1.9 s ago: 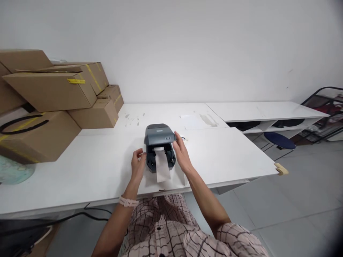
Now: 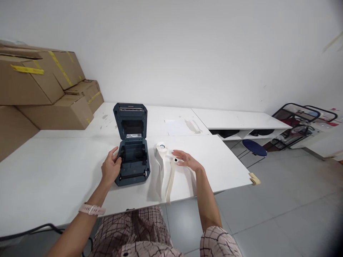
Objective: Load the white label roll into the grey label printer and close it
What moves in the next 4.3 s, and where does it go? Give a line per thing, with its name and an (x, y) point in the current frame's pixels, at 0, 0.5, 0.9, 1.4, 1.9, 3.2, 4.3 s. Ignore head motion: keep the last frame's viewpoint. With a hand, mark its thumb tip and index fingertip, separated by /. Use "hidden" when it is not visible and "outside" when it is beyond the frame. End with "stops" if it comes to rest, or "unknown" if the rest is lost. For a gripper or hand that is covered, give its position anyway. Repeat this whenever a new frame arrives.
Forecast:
grey label printer: (132, 146) (132, 146) (132, 146) (132, 145) (132, 145) (125, 160) (132, 159)
large wide white label roll: (161, 151) (159, 148) (131, 155) (127, 153) (127, 156) hidden hidden
right hand: (176, 164)/(173, 151) (158, 151)/(155, 144) (134, 163)/(130, 152) (125, 169)/(122, 159) (118, 195)/(119, 177) (142, 152)/(140, 148) (143, 167)/(150, 155)

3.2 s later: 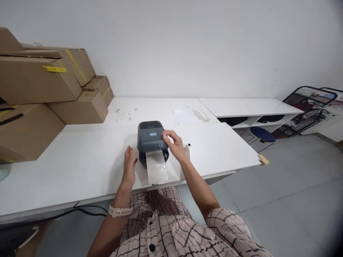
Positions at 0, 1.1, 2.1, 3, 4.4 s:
grey label printer: (152, 141) (153, 144) (153, 144) (153, 140) (151, 134)
right hand: (166, 134)/(162, 131) (164, 149)/(167, 140) (161, 158)/(164, 143) (171, 145)/(169, 136) (164, 140)/(153, 118)

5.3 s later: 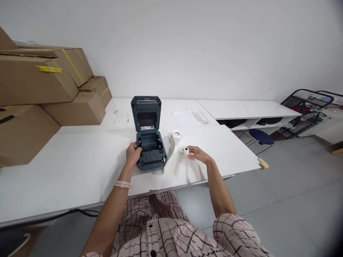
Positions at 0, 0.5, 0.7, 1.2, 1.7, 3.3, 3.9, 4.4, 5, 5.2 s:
grey label printer: (149, 136) (150, 136) (150, 135) (150, 135) (149, 136) (150, 148) stops
small narrow white label roll: (185, 151) (148, 144) (146, 149) (148, 148) (149, 149) hidden hidden hidden hidden hidden
right hand: (188, 158)/(184, 153) (149, 147)/(146, 143) (151, 151)/(144, 147) (162, 168)/(148, 163) (155, 167)/(150, 167) (161, 144)/(155, 139) (161, 155)/(167, 147) (161, 156)/(167, 147) (149, 162)/(148, 151) (157, 158)/(160, 145)

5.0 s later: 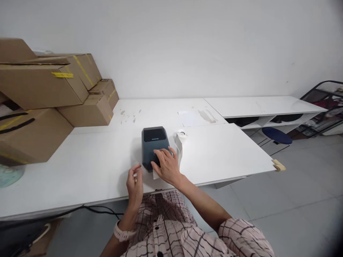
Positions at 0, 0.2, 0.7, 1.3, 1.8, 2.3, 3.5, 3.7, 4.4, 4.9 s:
grey label printer: (156, 147) (156, 148) (154, 140) (154, 136) stops
small narrow white label roll: hidden hidden (155, 148) (153, 149) (201, 153) (192, 149) stops
large wide white label roll: (182, 137) (182, 137) (182, 137) (182, 137) (182, 137) (182, 137) (154, 144) stops
left hand: (142, 169)/(142, 166) (141, 158)/(141, 152) (147, 143)/(141, 136) (145, 149)/(142, 137) (145, 149)/(143, 137) (144, 149)/(142, 137) (144, 150)/(139, 137) (145, 149)/(139, 138) (145, 147)/(141, 140) (155, 162)/(142, 155)
right hand: (154, 162)/(152, 150) (162, 158)/(164, 145) (166, 117)/(169, 108) (154, 150)/(150, 150) (202, 157)/(198, 152) (196, 146)/(192, 135) (152, 151)/(147, 141) (149, 161)/(146, 149) (148, 177)/(147, 160) (169, 92)/(167, 89)

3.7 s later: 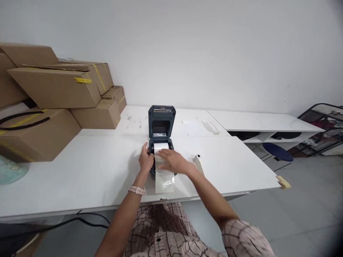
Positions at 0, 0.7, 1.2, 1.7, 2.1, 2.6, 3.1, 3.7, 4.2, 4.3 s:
grey label printer: (161, 140) (161, 140) (161, 142) (167, 152) (163, 153) (164, 153) (166, 154) (164, 154) (166, 151) (166, 149)
left hand: (152, 154)/(147, 142) (153, 152)/(149, 145) (162, 168)/(148, 160) (149, 170)/(138, 163) (155, 160)/(153, 158) (156, 169)/(146, 165) (170, 187)/(167, 194) (153, 163)/(148, 156) (144, 144)/(149, 138) (144, 142)/(147, 139)
right hand: (157, 167)/(154, 154) (155, 183)/(155, 165) (182, 101)/(179, 99) (175, 150)/(170, 143) (172, 161)/(178, 150) (173, 161)/(179, 150) (172, 163)/(174, 150) (180, 165)/(184, 154) (180, 141)/(180, 131) (176, 133)/(179, 124)

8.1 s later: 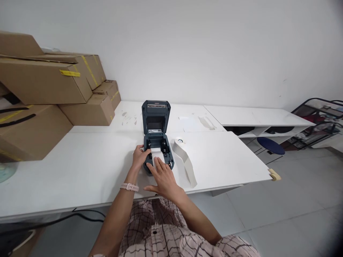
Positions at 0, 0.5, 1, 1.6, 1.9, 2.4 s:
left hand: (150, 149)/(145, 146) (151, 149)/(145, 146) (151, 149)/(145, 146) (151, 149)/(146, 146) (150, 148)/(144, 146) (140, 165)/(143, 164)
right hand: (144, 189)/(147, 164) (143, 187)/(146, 163) (143, 179)/(149, 161) (143, 187)/(147, 164) (144, 192)/(147, 166) (166, 91)/(163, 94)

